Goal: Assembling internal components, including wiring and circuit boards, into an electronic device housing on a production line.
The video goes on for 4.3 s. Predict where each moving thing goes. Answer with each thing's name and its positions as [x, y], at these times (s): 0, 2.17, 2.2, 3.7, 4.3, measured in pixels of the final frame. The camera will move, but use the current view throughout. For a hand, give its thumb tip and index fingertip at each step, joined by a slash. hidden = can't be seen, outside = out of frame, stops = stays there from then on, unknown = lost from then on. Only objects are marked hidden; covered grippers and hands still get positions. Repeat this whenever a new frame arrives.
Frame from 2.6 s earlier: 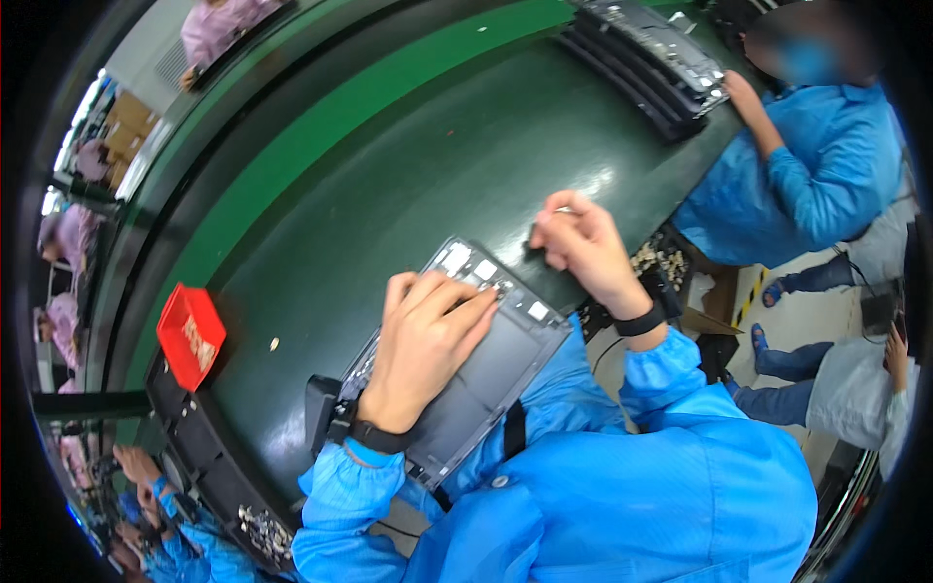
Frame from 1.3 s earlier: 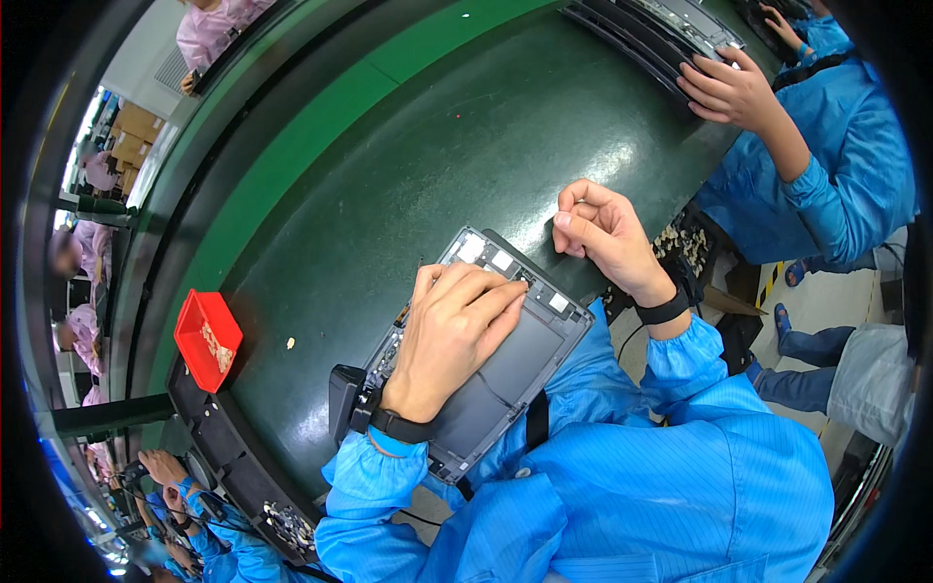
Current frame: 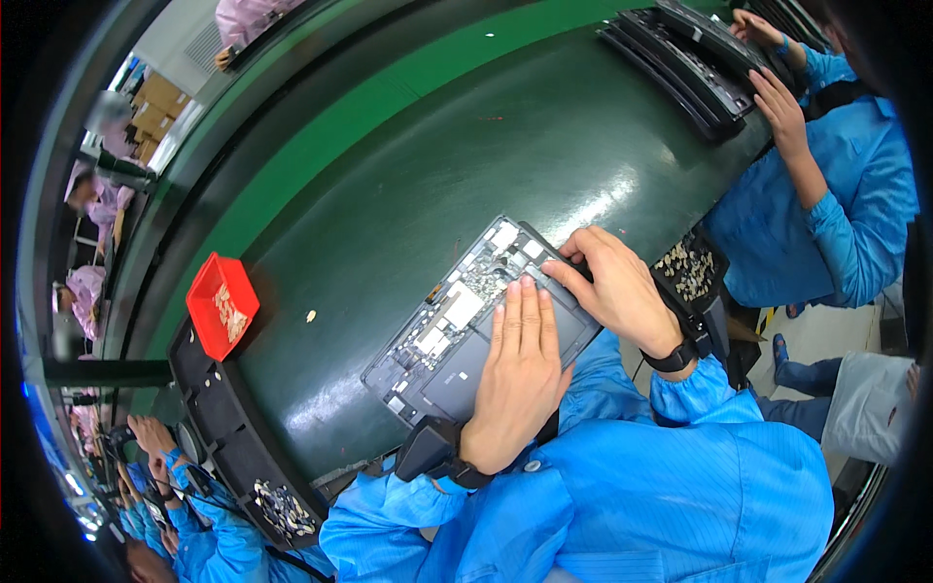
gray tablet housing on foam tray: [481, 328] [785, 53] [784, 54] [717, 31] [671, 55]
left hand: [569, 363]/[544, 294] [512, 291]/[513, 258] [513, 292]/[514, 260] unknown
right hand: [551, 269]/[570, 256] [819, 115]/[810, 104] [818, 116]/[809, 105] [766, 75]/[759, 71] [742, 143]/[731, 138]

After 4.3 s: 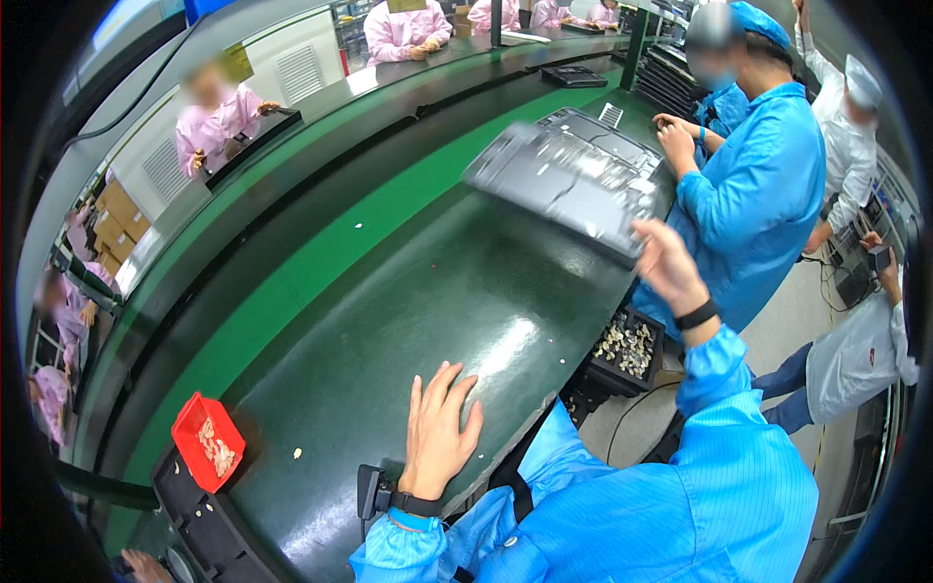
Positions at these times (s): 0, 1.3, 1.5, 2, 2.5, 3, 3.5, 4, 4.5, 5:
gray tablet housing on foam tray: [563, 189] [503, 248] stops
gray tablet housing on foam tray: [608, 141] [583, 126] [504, 194] [438, 374] [391, 381] [384, 394] stops
small black flex cable: hidden hidden hidden hidden hidden [241, 492] [329, 384] [350, 408] [335, 394] [333, 391]
left hand: [477, 408]/[474, 381] [474, 406]/[467, 377] [407, 386]/[369, 357] outside outside [240, 515]/[232, 493] [331, 390]/[315, 372] [353, 409]/[335, 391] [240, 404]/[237, 396] [322, 397]/[311, 380]
right hand: [642, 223]/[631, 222] [645, 123]/[638, 123] [593, 166]/[577, 166] [384, 300]/[376, 299] [323, 334]/[313, 326] [315, 375]/[310, 387] [340, 381]/[326, 377] [356, 407]/[346, 412] [355, 394]/[336, 397] [347, 396]/[322, 389]

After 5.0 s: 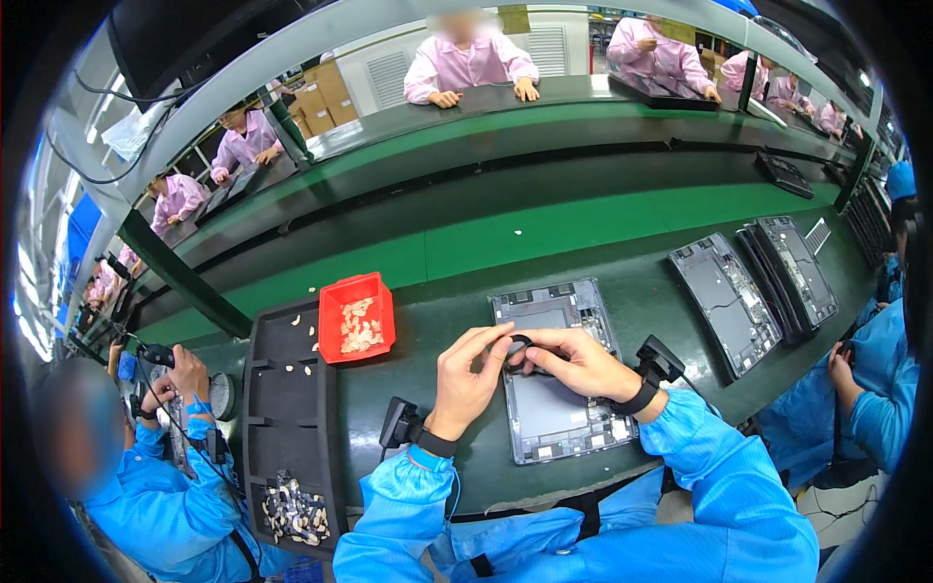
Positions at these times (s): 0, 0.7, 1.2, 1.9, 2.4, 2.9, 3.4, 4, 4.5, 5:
gray tablet housing on foam tray: [561, 370] [561, 370] [561, 370] [561, 370] [561, 370] [561, 370] [563, 369] [576, 390] [572, 437] [510, 430]
small black flex cable: [519, 344] [520, 348] [512, 343] [521, 335] [525, 345] [535, 353] [589, 269] [569, 281] [570, 276] [625, 391]
left hand: [507, 343]/[505, 323] [511, 347]/[507, 331] [478, 328]/[481, 322] [520, 353]/[523, 354] [521, 356]/[522, 355] [532, 364]/[532, 353] [518, 360]/[491, 320] [544, 355]/[493, 287] [524, 410]/[516, 397] [439, 467]/[442, 453]
right hand: [530, 355]/[508, 336] [530, 349]/[512, 339] [529, 351]/[512, 339] [529, 355]/[529, 341] [527, 351]/[527, 336] [538, 345]/[526, 339] [591, 270]/[587, 260] [571, 285]/[564, 277] [576, 278]/[567, 269] [630, 389]/[627, 387]

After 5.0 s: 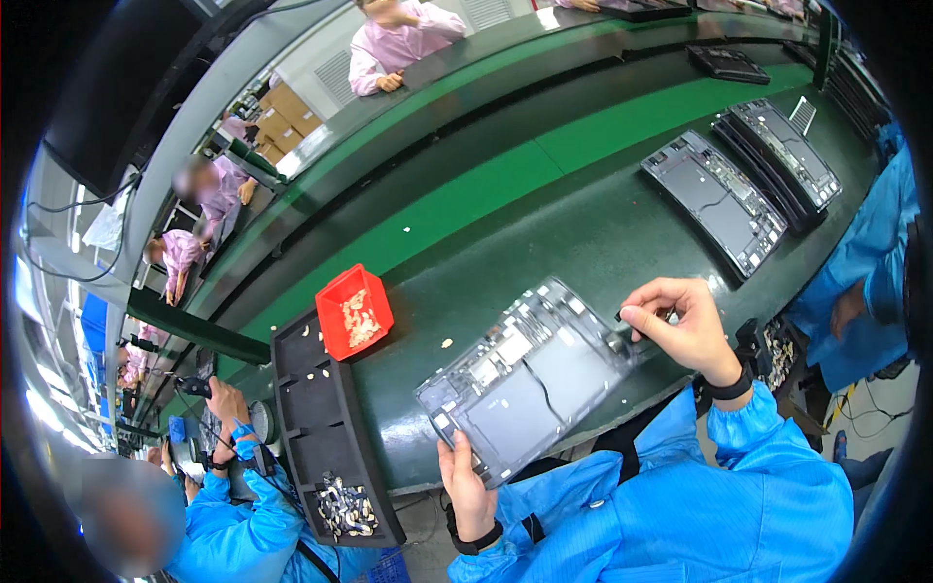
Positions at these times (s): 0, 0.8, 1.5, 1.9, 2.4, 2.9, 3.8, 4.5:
gray tablet housing on foam tray: [525, 382] [565, 371] [565, 370] [565, 368] [564, 368] [567, 371] [563, 370] [557, 363]
small black flex cable: [621, 318] [564, 294] [558, 306] [558, 308] [558, 307] [559, 307] [552, 301] [546, 299]
left hand: [463, 434]/[465, 419] [537, 330]/[554, 310] [529, 334]/[545, 321] [527, 335]/[545, 321] [527, 335]/[545, 319] [528, 333]/[546, 318] [523, 323]/[543, 311] [524, 323]/[542, 305]
right hand: [625, 315]/[623, 312] [566, 289]/[571, 291] [567, 302]/[571, 306] [567, 303]/[570, 305] [566, 301]/[571, 305] [566, 299]/[570, 303] [555, 295]/[559, 299] [542, 289]/[544, 296]

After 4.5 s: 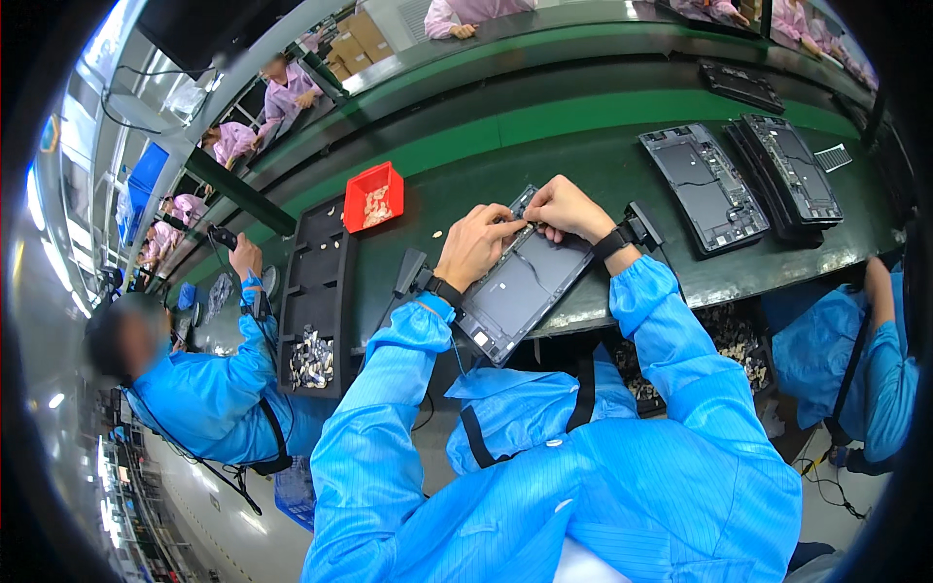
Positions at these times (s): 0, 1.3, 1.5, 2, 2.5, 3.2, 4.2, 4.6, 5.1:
gray tablet housing on foam tray: [522, 277] [530, 282] [532, 282] [530, 283] [531, 284] [530, 283] [527, 267] [686, 157] [697, 170]
left hand: [504, 236]/[522, 225] [559, 234]/[563, 223] [560, 232]/[564, 221] [564, 233]/[566, 224] [565, 231]/[563, 224] [565, 230]/[565, 221] [561, 318]/[570, 246] [379, 459]/[413, 459] [437, 457]/[444, 456]
right hand: [526, 214]/[527, 221] [576, 169]/[573, 172] stops

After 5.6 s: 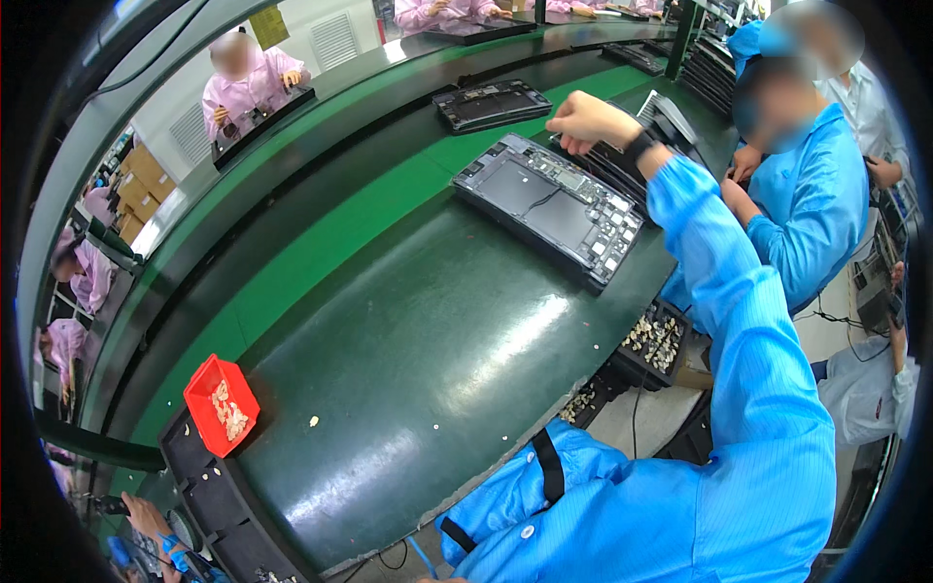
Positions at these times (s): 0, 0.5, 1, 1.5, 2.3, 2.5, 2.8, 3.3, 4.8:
gray tablet housing on foam tray: [491, 105] [479, 113] [470, 116] [433, 110] [408, 351] [399, 341] [385, 360] stops
small black flex cable: hidden hidden hidden hidden hidden hidden [209, 545] [357, 321] [327, 371]
left hand: outside [434, 563]/[439, 564] [452, 525]/[460, 526] outside/[529, 574] [267, 571]/[258, 564] [265, 569]/[258, 567] [214, 553]/[204, 550] [370, 360]/[361, 349] [322, 379]/[315, 365]
right hand: [552, 130]/[562, 142] [536, 111]/[546, 109] [510, 114]/[531, 120] [505, 64]/[490, 61] [445, 269]/[443, 288] [436, 252]/[428, 242] [402, 302]/[389, 297] [361, 325]/[345, 338] [342, 382]/[323, 375]

